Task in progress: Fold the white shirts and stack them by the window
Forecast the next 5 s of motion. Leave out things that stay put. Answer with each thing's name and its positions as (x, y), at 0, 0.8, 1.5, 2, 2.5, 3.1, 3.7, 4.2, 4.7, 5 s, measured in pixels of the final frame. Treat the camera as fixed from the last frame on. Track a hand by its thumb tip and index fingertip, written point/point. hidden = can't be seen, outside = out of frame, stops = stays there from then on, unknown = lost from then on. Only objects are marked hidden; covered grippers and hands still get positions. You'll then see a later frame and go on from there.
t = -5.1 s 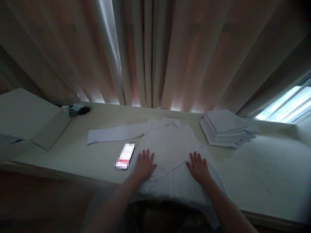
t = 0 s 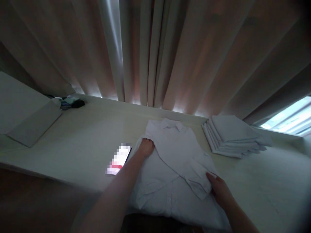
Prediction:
white long-sleeved shirt: (171, 168) (172, 167) (164, 161) (164, 156) (163, 156) (161, 158) (163, 160) (164, 164) (164, 165) (170, 166)
left hand: (154, 146)/(154, 142) (153, 144)/(155, 138) (153, 142)/(154, 135) (153, 140)/(155, 135) (149, 140)/(149, 139) (151, 146)/(148, 139) (150, 148)/(147, 140) (148, 158)/(146, 150) (150, 160)/(147, 150) (158, 169)/(158, 156)
right hand: (206, 174)/(203, 172) (206, 175)/(205, 174) (165, 132)/(164, 131) (153, 123)/(154, 125) (149, 126)/(149, 119) (148, 127)/(149, 122) (151, 135)/(152, 128) (170, 152)/(170, 143) (172, 154)/(173, 145) (184, 174)/(185, 161)

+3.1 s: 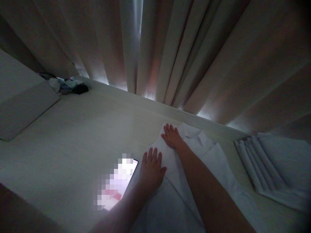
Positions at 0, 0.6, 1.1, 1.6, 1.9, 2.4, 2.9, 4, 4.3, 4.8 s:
white long-sleeved shirt: (180, 191) (185, 198) (185, 205) (186, 208) (197, 216) (205, 228) (203, 229) outside outside outside
left hand: (166, 168)/(162, 154) (165, 172)/(161, 157) (162, 191)/(159, 173) (165, 195)/(161, 175) (178, 220)/(179, 194) (180, 227)/(178, 198) outside/(178, 214) outside outside outside
right hand: (162, 134)/(164, 126) (166, 147)/(168, 136) (194, 184)/(195, 167) (199, 190)/(201, 173) outside/(222, 210) outside/(234, 228) outside outside outside outside

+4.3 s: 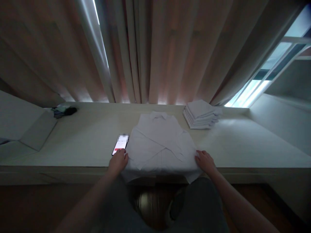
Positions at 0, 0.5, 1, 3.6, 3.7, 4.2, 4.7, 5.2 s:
white long-sleeved shirt: (159, 145) (160, 146) (160, 149) (158, 130) (158, 127) (157, 126) (159, 124) (160, 127)
left hand: (127, 154)/(126, 152) (124, 161)/(123, 156) (129, 157)/(127, 156) unknown
right hand: (197, 157)/(197, 151) (199, 161)/(199, 155) (198, 159)/(194, 157) (180, 115)/(181, 118) (180, 116)/(181, 119) (180, 115)/(182, 114) (162, 126)/(162, 122) unknown

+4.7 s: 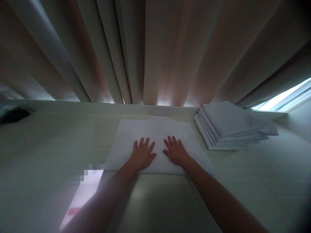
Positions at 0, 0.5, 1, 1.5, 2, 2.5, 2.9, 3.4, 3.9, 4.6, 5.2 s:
white long-sleeved shirt: (158, 145) (161, 155) (163, 183) (164, 187) (165, 187) (163, 184) (164, 191) (164, 199) (163, 191) (164, 199) (163, 196)
left hand: (156, 154)/(155, 142) (157, 162)/(156, 149) (163, 205)/(160, 182) (140, 216)/(135, 191) (135, 219)/(129, 192) unknown

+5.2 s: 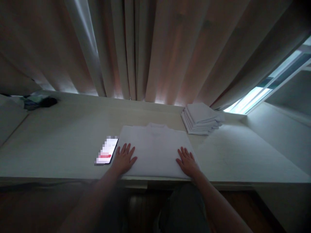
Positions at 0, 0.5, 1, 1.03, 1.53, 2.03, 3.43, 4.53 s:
white long-sleeved shirt: (155, 150) (155, 150) (156, 151) (156, 151) (155, 151) (157, 151) (136, 151) (144, 149)
left hand: (137, 158)/(135, 148) (136, 158)/(135, 149) (135, 158)/(134, 149) (135, 158)/(134, 149) (135, 159)/(134, 149) (142, 163)/(142, 153) (126, 159)/(121, 147) (129, 158)/(128, 147)
right hand: (177, 160)/(178, 150) (181, 160)/(181, 151) (186, 159)/(188, 151) (187, 159)/(189, 151) (194, 160)/(198, 164) (192, 159)/(192, 161) (148, 156)/(149, 148) (168, 171)/(162, 154)

